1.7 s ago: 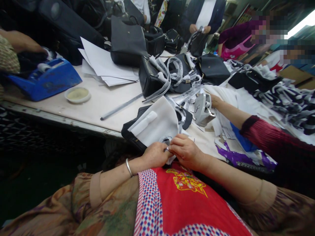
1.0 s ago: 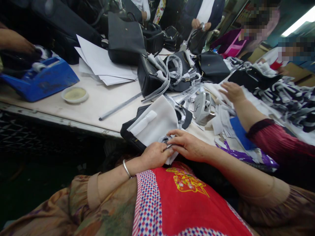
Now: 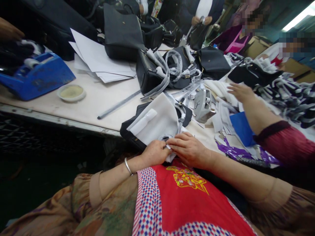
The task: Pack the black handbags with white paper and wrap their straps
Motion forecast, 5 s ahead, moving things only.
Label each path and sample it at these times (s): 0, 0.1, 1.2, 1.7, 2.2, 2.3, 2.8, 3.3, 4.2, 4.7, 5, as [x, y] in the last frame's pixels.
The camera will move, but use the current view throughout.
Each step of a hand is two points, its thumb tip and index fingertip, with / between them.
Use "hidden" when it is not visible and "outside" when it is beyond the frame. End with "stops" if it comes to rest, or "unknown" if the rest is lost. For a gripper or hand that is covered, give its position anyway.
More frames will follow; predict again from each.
left hand: [171, 149]/[167, 156] [171, 149]/[167, 156] [172, 145]/[167, 155] [175, 143]/[167, 152] [177, 144]/[167, 153] [176, 144]/[167, 152] [174, 145]/[167, 155] stops
right hand: [174, 152]/[169, 150] [174, 152]/[168, 150] [183, 147]/[177, 139] [223, 107]/[219, 111] [217, 104]/[216, 104] [213, 111]/[212, 113] [207, 124]/[204, 127] [172, 144]/[174, 152] [171, 149]/[175, 154] [174, 150]/[175, 154] [172, 146]/[172, 150]

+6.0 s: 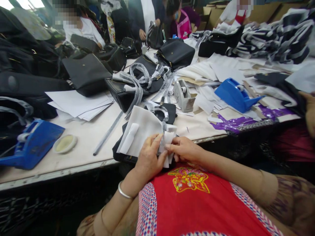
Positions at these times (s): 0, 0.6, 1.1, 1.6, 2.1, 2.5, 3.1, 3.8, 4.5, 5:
black handbag covered with white paper: [144, 134] [151, 141] [168, 138] [166, 140] stops
long plastic-wrapped black strap: [108, 132] [108, 132] [108, 132] [117, 114] [161, 70] [227, 27] [171, 124] [171, 110] [169, 113] [163, 116]
left hand: [165, 150]/[162, 136] [125, 138]/[126, 138] [130, 117]/[133, 121] [154, 89]/[154, 93] [163, 111]/[160, 116] [146, 87]/[146, 94] [175, 94]/[189, 116] [168, 90]/[169, 97] [144, 47]/[148, 55] [170, 118]/[167, 128]
right hand: [166, 148]/[166, 151] [177, 135]/[172, 137] [192, 128]/[189, 124] [185, 108]/[184, 107] [175, 47]/[161, 60] unknown

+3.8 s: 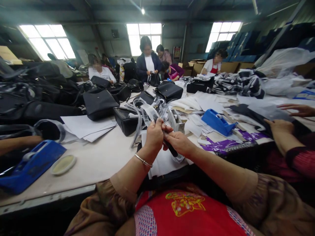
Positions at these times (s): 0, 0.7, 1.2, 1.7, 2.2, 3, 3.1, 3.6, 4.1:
long plastic-wrapped black strap: [163, 131] [163, 134] [158, 136] [152, 134] [161, 137] [159, 135] [156, 137] [162, 131] [160, 134]
left hand: [160, 117]/[161, 122] [146, 94]/[148, 98] [162, 136]/[160, 144] [158, 145]/[160, 151] [164, 154]/[161, 155] [165, 156]/[163, 160] [162, 152]/[159, 158] [163, 155]/[163, 161] [161, 151]/[159, 157]
right hand: [161, 134]/[164, 146] [171, 162]/[171, 173] [165, 155]/[165, 165] [162, 147]/[163, 155] [165, 152]/[166, 159] [160, 150]/[167, 156] [159, 154]/[166, 160] [162, 148]/[167, 154] [161, 155]/[164, 160]

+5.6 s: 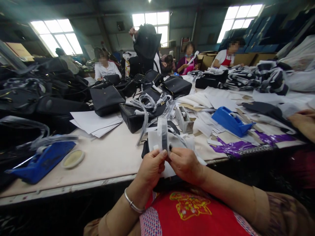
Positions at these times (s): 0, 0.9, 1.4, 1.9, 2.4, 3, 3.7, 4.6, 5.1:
black handbag covered with white paper: [168, 157] [168, 157] [168, 157] [168, 157] [168, 157] [168, 156] [170, 157] [169, 144] [168, 146]
long plastic-wrapped black strap: [163, 136] [161, 140] [162, 141] [159, 138] [159, 137] [161, 142] [162, 139] [166, 153] [163, 153]
left hand: [166, 151]/[163, 157] [167, 148]/[163, 153] [163, 144]/[160, 150] [161, 145]/[161, 149] [159, 136]/[160, 143] [163, 160]/[155, 157] [161, 164]/[157, 166] [164, 167]/[166, 171] [163, 166]/[159, 166]
right hand: [168, 158]/[170, 163] [166, 156]/[169, 161] [164, 151]/[167, 155] [160, 134]/[165, 140] [157, 144]/[160, 149] [158, 145]/[164, 145] [163, 138]/[169, 139] [165, 160]/[167, 162] [162, 162]/[167, 168]

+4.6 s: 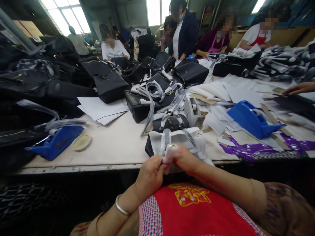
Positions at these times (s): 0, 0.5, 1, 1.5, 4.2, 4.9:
black handbag covered with white paper: [173, 141] [172, 142] [172, 141] [176, 142] hidden [162, 151]
long plastic-wrapped black strap: [169, 149] [166, 148] [164, 148] [166, 148] hidden [148, 151]
left hand: [165, 164]/[167, 169] [164, 162]/[160, 161] [166, 160]/[167, 164] [169, 157]/[168, 165] unknown
right hand: [167, 157]/[169, 160] [164, 159]/[169, 165] [160, 158]/[164, 163] [163, 154]/[166, 162] [203, 104]/[201, 104] [179, 141]/[178, 145]

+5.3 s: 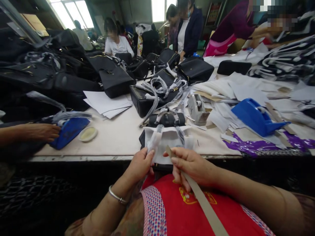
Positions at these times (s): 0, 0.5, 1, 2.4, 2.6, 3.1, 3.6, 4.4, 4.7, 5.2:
black handbag covered with white paper: [165, 139] [164, 139] [164, 138] [153, 137] [151, 136] [148, 136] [147, 136] [153, 136] stops
long plastic-wrapped black strap: [154, 143] [154, 140] [153, 140] [150, 140] [151, 140] [149, 141] stops
brown cardboard strip: [199, 195] [200, 185] [194, 182] [166, 168] [167, 167] [161, 165] hidden hidden hidden hidden
left hand: [155, 151]/[154, 157] [154, 149]/[153, 156] [154, 149]/[153, 156] [148, 149]/[148, 157] stops
right hand: [169, 160]/[166, 160] [166, 154]/[162, 152] [165, 159]/[163, 149] [149, 150]/[151, 150] [149, 150]/[152, 149] [148, 152]/[151, 152] [142, 148]/[143, 148] [155, 151]/[154, 156] [155, 154]/[153, 159] [154, 170]/[145, 159]

